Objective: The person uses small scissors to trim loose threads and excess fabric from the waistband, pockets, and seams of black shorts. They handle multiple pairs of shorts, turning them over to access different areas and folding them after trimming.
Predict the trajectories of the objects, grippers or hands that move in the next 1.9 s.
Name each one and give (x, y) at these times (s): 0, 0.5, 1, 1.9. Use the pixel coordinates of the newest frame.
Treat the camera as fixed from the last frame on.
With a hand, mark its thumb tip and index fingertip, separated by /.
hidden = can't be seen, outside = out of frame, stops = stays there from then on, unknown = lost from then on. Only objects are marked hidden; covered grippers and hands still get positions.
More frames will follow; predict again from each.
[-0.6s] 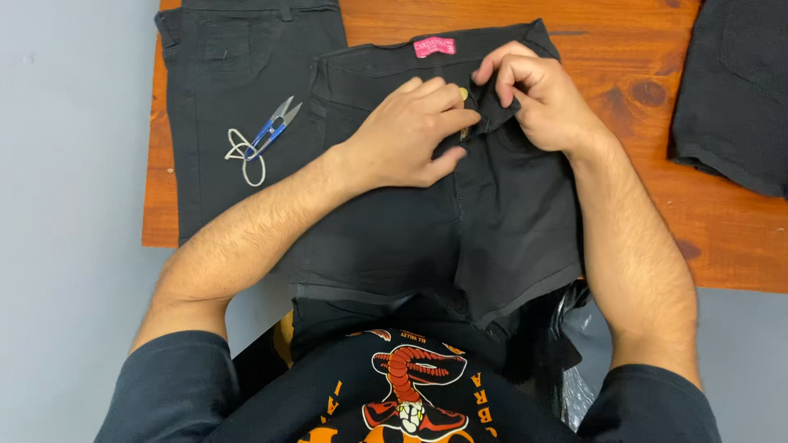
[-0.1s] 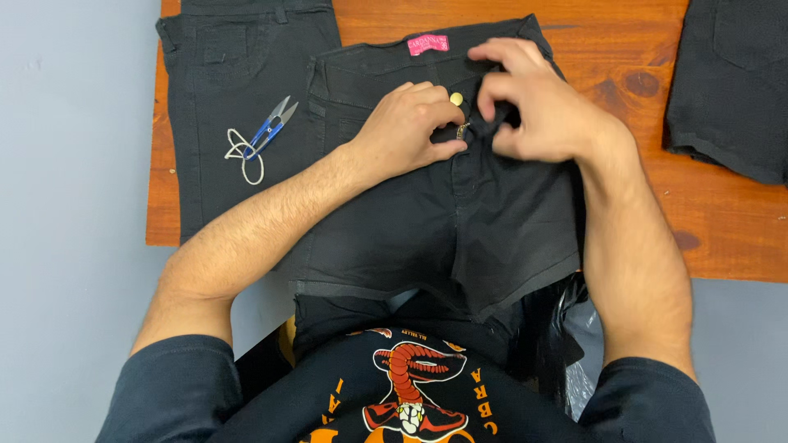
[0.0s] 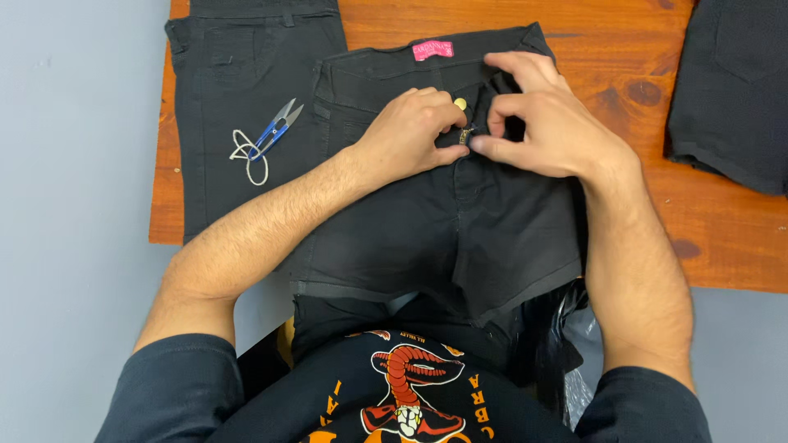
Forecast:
left hand: (465, 155)/(459, 129) (457, 157)/(459, 135) (452, 145)/(451, 130) (450, 132)/(446, 130)
right hand: (492, 147)/(505, 142) (500, 124)/(511, 104) (489, 112)/(499, 100) (464, 97)/(484, 120)

